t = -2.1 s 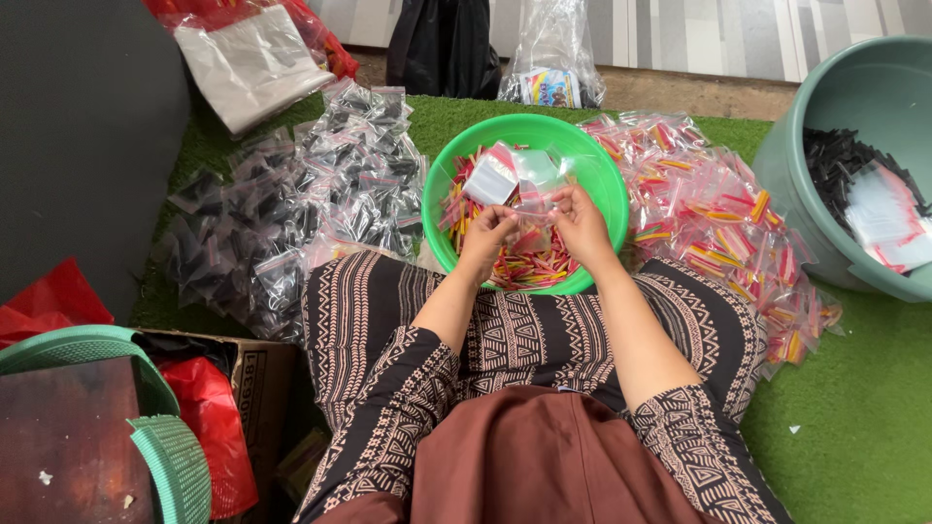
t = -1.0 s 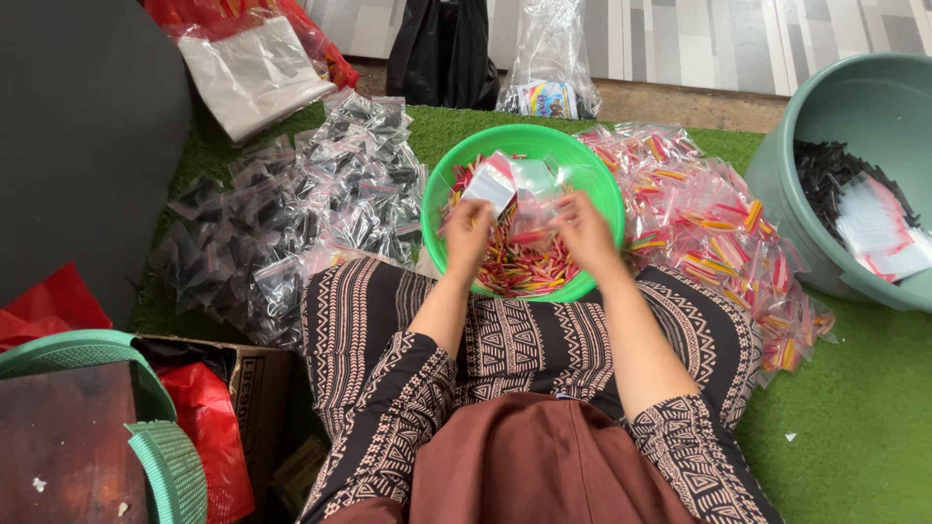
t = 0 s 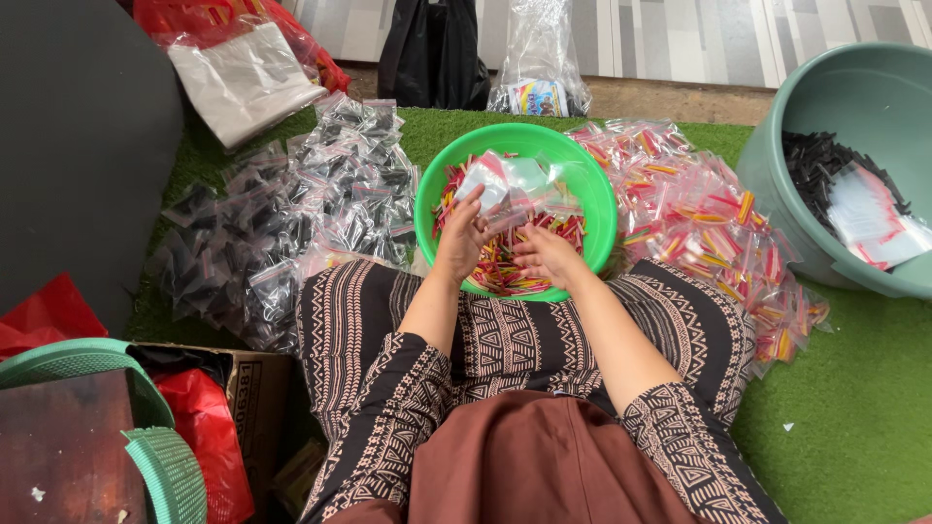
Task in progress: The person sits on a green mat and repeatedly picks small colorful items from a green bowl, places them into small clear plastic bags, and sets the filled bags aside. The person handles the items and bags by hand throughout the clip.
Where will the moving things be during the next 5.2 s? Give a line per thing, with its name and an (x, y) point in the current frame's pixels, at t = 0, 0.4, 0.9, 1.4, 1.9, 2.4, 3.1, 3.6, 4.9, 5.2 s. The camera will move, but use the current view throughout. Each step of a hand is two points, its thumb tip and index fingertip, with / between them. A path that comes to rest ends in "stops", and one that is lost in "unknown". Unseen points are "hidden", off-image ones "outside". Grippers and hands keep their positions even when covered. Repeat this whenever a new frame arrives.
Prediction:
small clear zip bag: hidden (542, 215) (518, 226) (516, 227) (524, 232) (525, 234) (498, 224) (499, 224) (505, 227) (507, 228)
left hand: (478, 201)/(485, 184) (502, 223)/(492, 205) (523, 237)/(509, 244) (517, 235)/(511, 232) (524, 241)/(516, 242) (525, 252)/(524, 230) (512, 235)/(489, 211) (512, 234)/(490, 211) (514, 243)/(500, 216) (518, 244)/(501, 216)
right hand: (526, 224)/(515, 229) (536, 216)/(532, 219) (520, 245)/(524, 243) (512, 252)/(514, 238) (537, 224)/(540, 222) (528, 237)/(528, 214) (524, 265)/(528, 254) (539, 236)/(544, 235) (520, 232)/(522, 220) (516, 246)/(515, 242)

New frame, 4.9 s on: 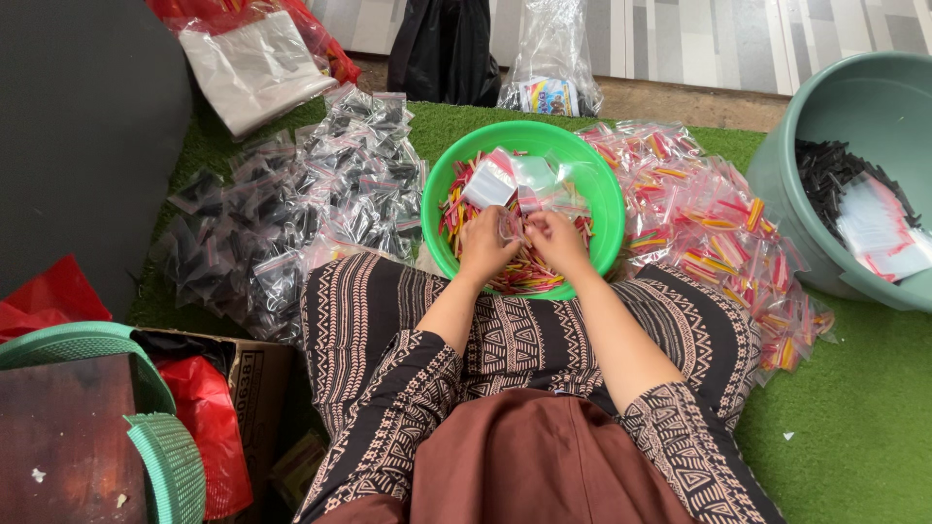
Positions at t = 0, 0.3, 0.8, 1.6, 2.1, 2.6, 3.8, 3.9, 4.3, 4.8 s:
right hand: (525, 231)/(528, 219) (521, 245)/(520, 240) (548, 207)/(541, 211) (530, 216)/(523, 223) (534, 254)/(526, 248) (547, 225)/(543, 219) (541, 266)/(539, 259) (534, 263)/(535, 256) (547, 224)/(545, 195) (533, 245)/(532, 231)

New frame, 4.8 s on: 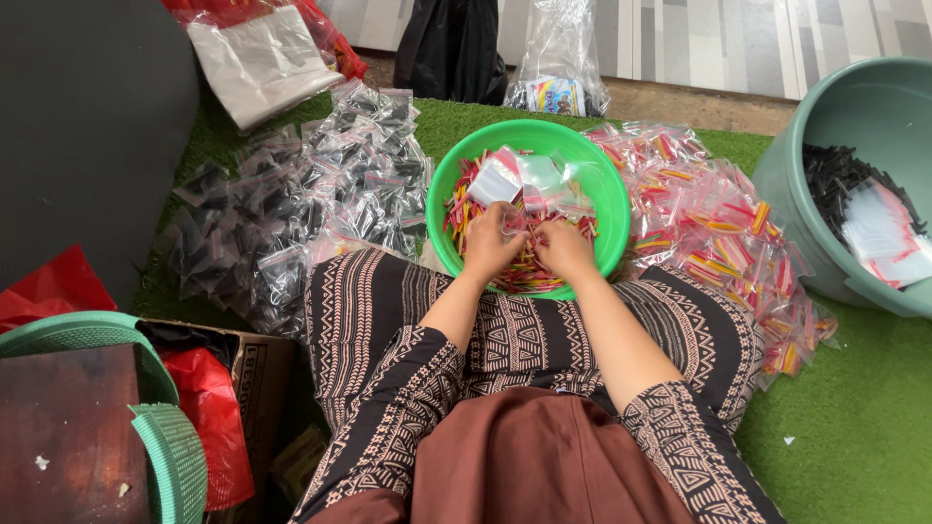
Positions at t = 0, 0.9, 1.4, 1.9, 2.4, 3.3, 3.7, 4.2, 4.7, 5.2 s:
left hand: (526, 235)/(513, 213) (521, 231)/(507, 208) (524, 242)/(514, 216) (523, 234)/(508, 209) (526, 237)/(514, 215) (518, 226)/(497, 205) (528, 237)/(516, 216) (526, 231)/(499, 198) (529, 241)/(510, 199) (531, 227)/(515, 206)
right hand: (536, 245)/(535, 231) (530, 239)/(537, 235) (550, 219)/(548, 212) (530, 238)/(526, 218) (549, 204)/(562, 185) (532, 215)/(528, 206) (534, 218)/(533, 204) (536, 237)/(540, 235) (538, 229)/(536, 220) (541, 225)/(539, 220)

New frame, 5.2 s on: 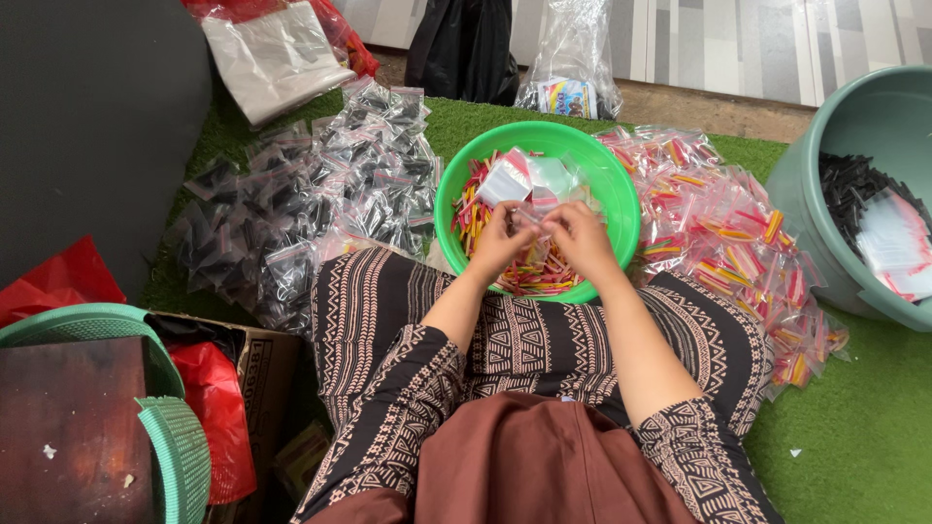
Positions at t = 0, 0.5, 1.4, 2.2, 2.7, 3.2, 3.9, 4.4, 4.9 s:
small clear zip bag: (529, 221) (537, 225) (544, 220) (773, 210) stops
small clear zip bag: hidden hidden hidden (574, 206) (574, 205) (533, 218) (529, 223) (529, 230) (520, 225)
left hand: (539, 229)/(523, 207) (526, 213)/(527, 212) (517, 212)/(521, 213) (514, 214)/(513, 213) (516, 214)/(514, 211) (531, 232)/(524, 234) (529, 226)/(528, 231) (532, 232)/(525, 238) (536, 245)/(533, 243)
right hand: (548, 227)/(547, 221) (550, 226)/(552, 212) (566, 219)/(571, 207) (587, 235)/(577, 227) (590, 207)/(587, 199) (527, 242)/(533, 221) (532, 235)/(534, 219) (543, 236)/(535, 231) (538, 238)/(526, 222)

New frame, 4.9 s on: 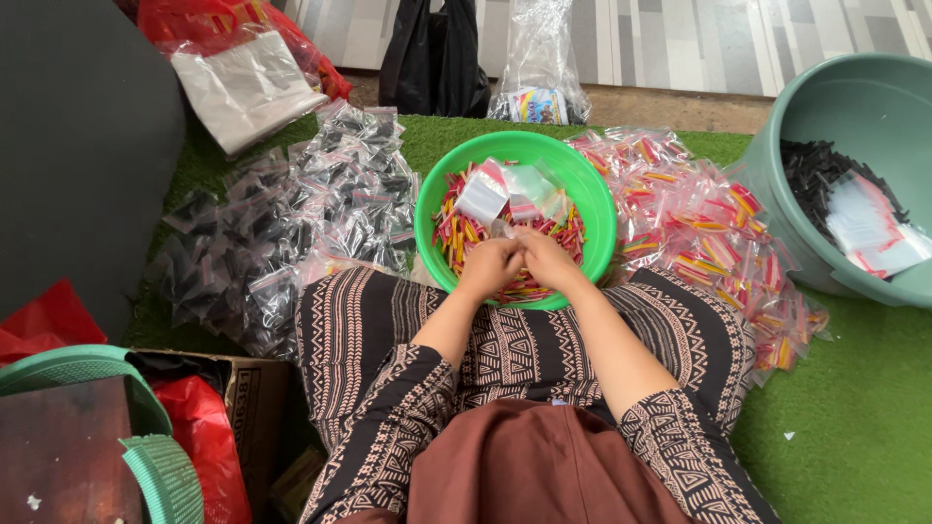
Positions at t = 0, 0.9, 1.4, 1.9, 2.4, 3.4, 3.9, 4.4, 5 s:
small clear zip bag: (504, 233) (492, 224) (497, 233) (489, 224) (490, 221) (500, 229) (505, 231) (510, 234) (472, 214)
left hand: (521, 252)/(518, 250) (499, 235)/(490, 214) (506, 243)/(498, 222) (503, 229)/(490, 213) (502, 227)/(487, 204) (513, 240)/(497, 211) (513, 242)/(501, 213) (518, 249)/(508, 217) (486, 219)/(470, 189)
right hand: (523, 245)/(509, 230) (509, 288)/(501, 271) (548, 228)/(542, 217) (527, 245)/(525, 229) (522, 257)/(515, 250) (525, 282)/(523, 271) (556, 222)/(557, 215) (550, 219)/(543, 212) (499, 271)/(500, 260)

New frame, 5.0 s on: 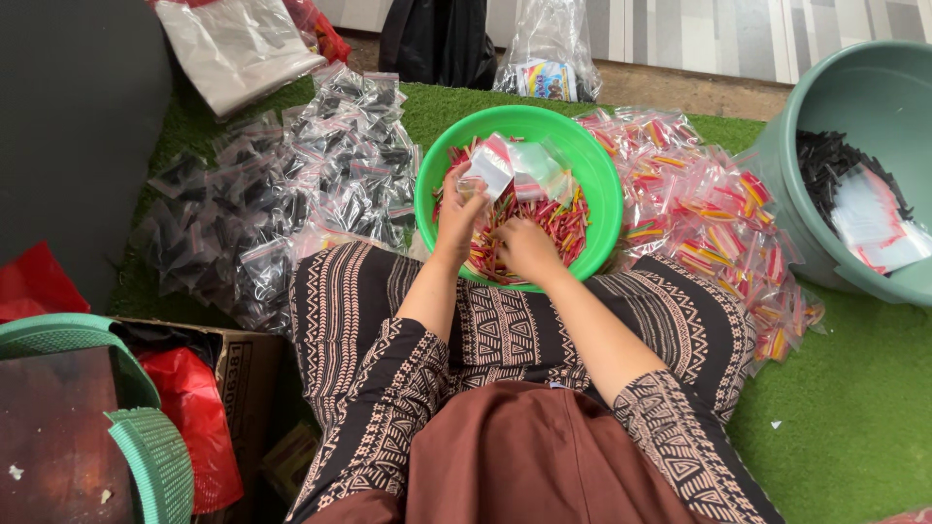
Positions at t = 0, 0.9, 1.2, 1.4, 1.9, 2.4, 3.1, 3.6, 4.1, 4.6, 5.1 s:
small clear zip bag: (472, 191) (500, 208) (492, 199) (464, 185) (468, 190) (494, 208) (479, 194) (478, 195) (503, 210) (508, 204) (520, 201)
left hand: (485, 196)/(470, 164) (517, 224)/(496, 187) (509, 211)/(489, 173) (488, 193)/(458, 159) (491, 197)/(462, 162) (506, 223)/(487, 172) (500, 203)/(473, 164) (499, 202)/(472, 164) (515, 229)/(502, 179) (522, 224)/(501, 172) (502, 192)/(502, 194)
right hand: (496, 250)/(498, 239) (538, 213)/(543, 205) (524, 206)/(523, 199) (486, 252)/(488, 245) (514, 218)/(515, 213) (516, 210)/(516, 198) (483, 242)/(477, 234) (518, 221)/(518, 203) (539, 208)/(538, 204) (519, 217)/(520, 210) (534, 203)/(533, 189)

